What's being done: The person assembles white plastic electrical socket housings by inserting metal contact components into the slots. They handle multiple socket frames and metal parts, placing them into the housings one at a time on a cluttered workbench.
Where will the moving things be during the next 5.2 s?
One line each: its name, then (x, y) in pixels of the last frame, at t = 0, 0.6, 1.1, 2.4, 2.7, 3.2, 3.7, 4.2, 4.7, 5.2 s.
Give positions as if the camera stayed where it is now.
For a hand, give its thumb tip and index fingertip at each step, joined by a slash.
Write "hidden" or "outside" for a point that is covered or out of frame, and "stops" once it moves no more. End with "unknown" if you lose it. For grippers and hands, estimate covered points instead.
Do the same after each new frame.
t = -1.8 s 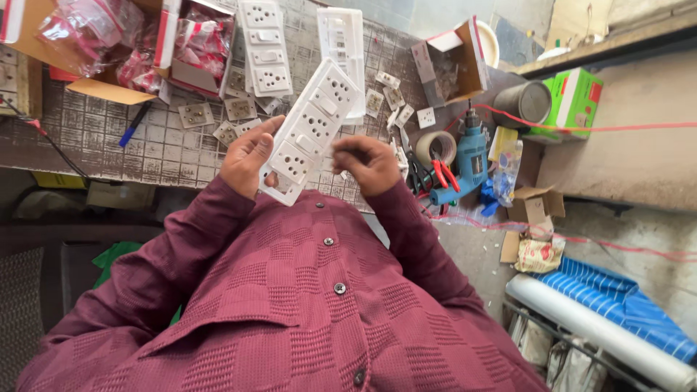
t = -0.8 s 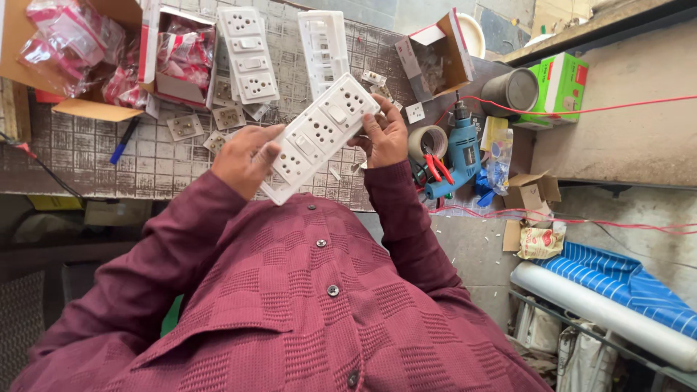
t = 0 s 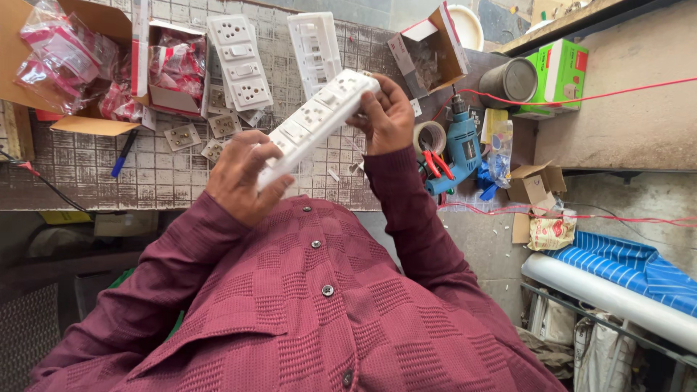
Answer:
white switchboard plate with sockets: (316, 125) (254, 97) (268, 98) (294, 105) (291, 103) (291, 106) (282, 103) (238, 92) (249, 104) (299, 119)
left hand: (288, 176)/(275, 154) (200, 138)/(243, 126) (216, 136)/(258, 127) (235, 135)/(278, 129) (231, 132)/(276, 129) (231, 135)/(275, 131) (222, 134)/(266, 128) (186, 135)/(228, 122) (196, 139)/(236, 130) (249, 135)/(268, 134)
right hand: (369, 90)/(371, 73) (284, 133)/(284, 129) (301, 127)/(298, 127) (296, 162)/(297, 152) (297, 160)/(297, 150) (294, 163)/(294, 150) (290, 160)/(289, 151) (296, 132)/(294, 131) (281, 138)/(288, 131) (288, 143)/(290, 138)

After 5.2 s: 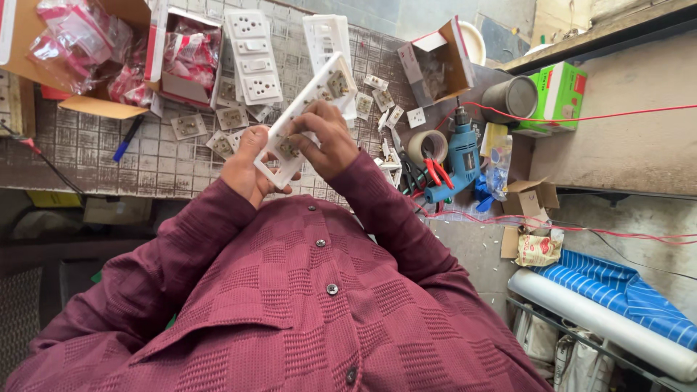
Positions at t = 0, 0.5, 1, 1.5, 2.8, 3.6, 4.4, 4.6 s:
white switchboard plate with sockets: (306, 118) (311, 121) (312, 123) (311, 124) (312, 128) (311, 129) (297, 93) (253, 75)
left hand: (255, 130)/(274, 131) (270, 131)/(281, 134) (272, 133)/(282, 137) (272, 134)/(283, 137) (275, 137)/(283, 138) (274, 140)/(278, 141) (259, 139)/(263, 119) (257, 170)/(260, 104)
right hand: (294, 140)/(296, 135) (294, 142)/(295, 137) (294, 140)/(294, 133) (303, 144)/(294, 138) (309, 140)/(298, 144) (306, 135)/(294, 144) (387, 123)/(377, 114) (374, 128)/(371, 122)

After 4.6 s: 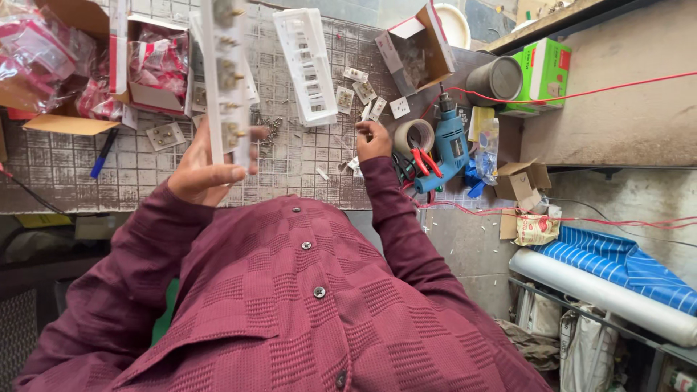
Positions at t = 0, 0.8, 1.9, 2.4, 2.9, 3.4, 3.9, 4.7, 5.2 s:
white switchboard plate with sockets: (225, 78) (281, 133) (219, 71) (236, 82) (230, 85) (246, 90) (269, 98) (245, 94) (262, 95)
small white switch module: (366, 111) (359, 115) (236, 147) (247, 161) (243, 163) (255, 164) (268, 169) (254, 164) (265, 161)
left hand: (239, 176)/(237, 108) (235, 151)/(260, 142) (238, 153)/(208, 89) (251, 166)/(223, 108) (246, 165)/(218, 110) (258, 168)/(234, 112) (259, 151)/(251, 113) (235, 146)/(230, 113) (246, 142)/(249, 109)
right hand: (359, 122)/(356, 116) (356, 112)/(365, 104) (327, 120)/(328, 115) (294, 135)/(299, 128) (278, 116)/(280, 116) (296, 151)/(291, 148) (290, 159)/(296, 148) (304, 132)/(307, 130) (287, 161)/(284, 157)

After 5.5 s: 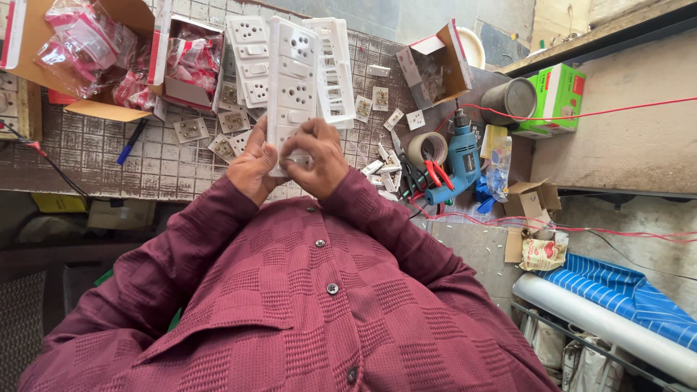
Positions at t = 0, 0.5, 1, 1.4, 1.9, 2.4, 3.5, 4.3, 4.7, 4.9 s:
white switchboard plate with sockets: (293, 96) (325, 120) (336, 114) (327, 116) (298, 96) (268, 80) (307, 85) (320, 91) stops
small white switch module: (284, 164) (284, 171) (286, 150) (277, 149) (264, 148) (243, 143) (276, 144) (284, 147) stops
left hand: (268, 142)/(273, 112) (277, 129)/(305, 117) (303, 178)/(282, 141) (287, 162)/(276, 142) (241, 132)/(245, 135) (203, 128)/(243, 131) (244, 129)/(278, 131) (250, 129)/(280, 133) stops
right hand: (287, 165)/(289, 151) (372, 106)/(359, 97) (382, 108)/(376, 108) (369, 91)/(366, 97) (345, 58)/(337, 52) (294, 127)/(286, 115) (315, 146)/(317, 142) (306, 166)/(308, 156) stops

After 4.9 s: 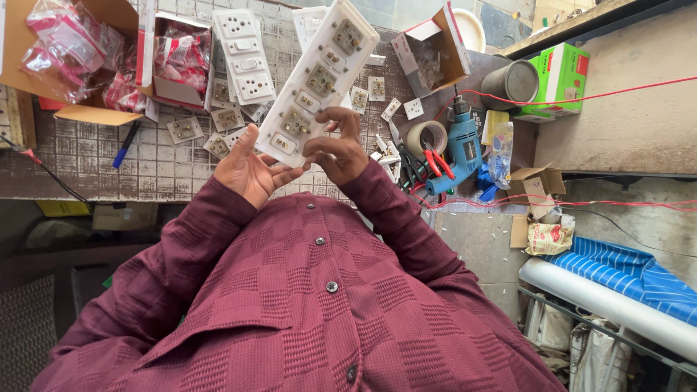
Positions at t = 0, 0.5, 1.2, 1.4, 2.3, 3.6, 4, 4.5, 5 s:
white switchboard plate with sockets: (317, 83) (294, 77) (299, 93) (305, 105) (314, 112) (308, 115) (303, 117) (163, 65) (235, 81)
small white switch module: (283, 143) (268, 139) (276, 145) (284, 151) (291, 158) (286, 156) (283, 158) (169, 139) (234, 152)
left hand: (248, 126)/(280, 128) (233, 123)/(268, 123) (251, 128)/(261, 131) (263, 133)/(269, 141) (272, 134)/(277, 144) (267, 135)/(272, 146) (264, 139)/(272, 144) (118, 139)/(164, 119) (190, 149)/(226, 135)
right hand: (305, 157)/(305, 151) (330, 118)/(328, 117) (299, 142)/(306, 133) (316, 129)/(321, 125) (292, 141)/(288, 139) (297, 138)/(288, 142) (300, 141)/(283, 145) (325, 114)/(319, 107) (275, 88)/(273, 86)

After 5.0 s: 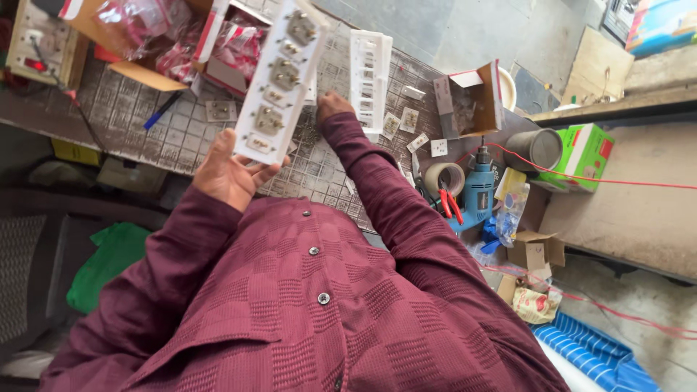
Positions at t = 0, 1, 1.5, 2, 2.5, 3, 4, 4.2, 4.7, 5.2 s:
white switchboard plate with sockets: (281, 78) (328, 71) (328, 68) (324, 76) (321, 77) (318, 77) (327, 78) (327, 75) (332, 79) (332, 85)
small white switch module: (260, 144) hidden hidden hidden hidden (281, 134) (296, 137) (296, 136) hidden hidden
left hand: (222, 130)/(256, 126) (282, 128)/(280, 128) (282, 129)/(281, 130) (275, 127)/(276, 131) (267, 127)/(268, 130) (257, 125)/(262, 125) (274, 125)/(278, 129) stops
right hand: (314, 94)/(312, 92) (302, 145)/(307, 136) (302, 142)/(309, 135) (300, 141)/(305, 134) (294, 142)/(298, 137) (289, 143)/(292, 136) (303, 144)/(305, 136) (298, 142)/(304, 136) (294, 143)/(307, 134) (291, 143)/(305, 142)

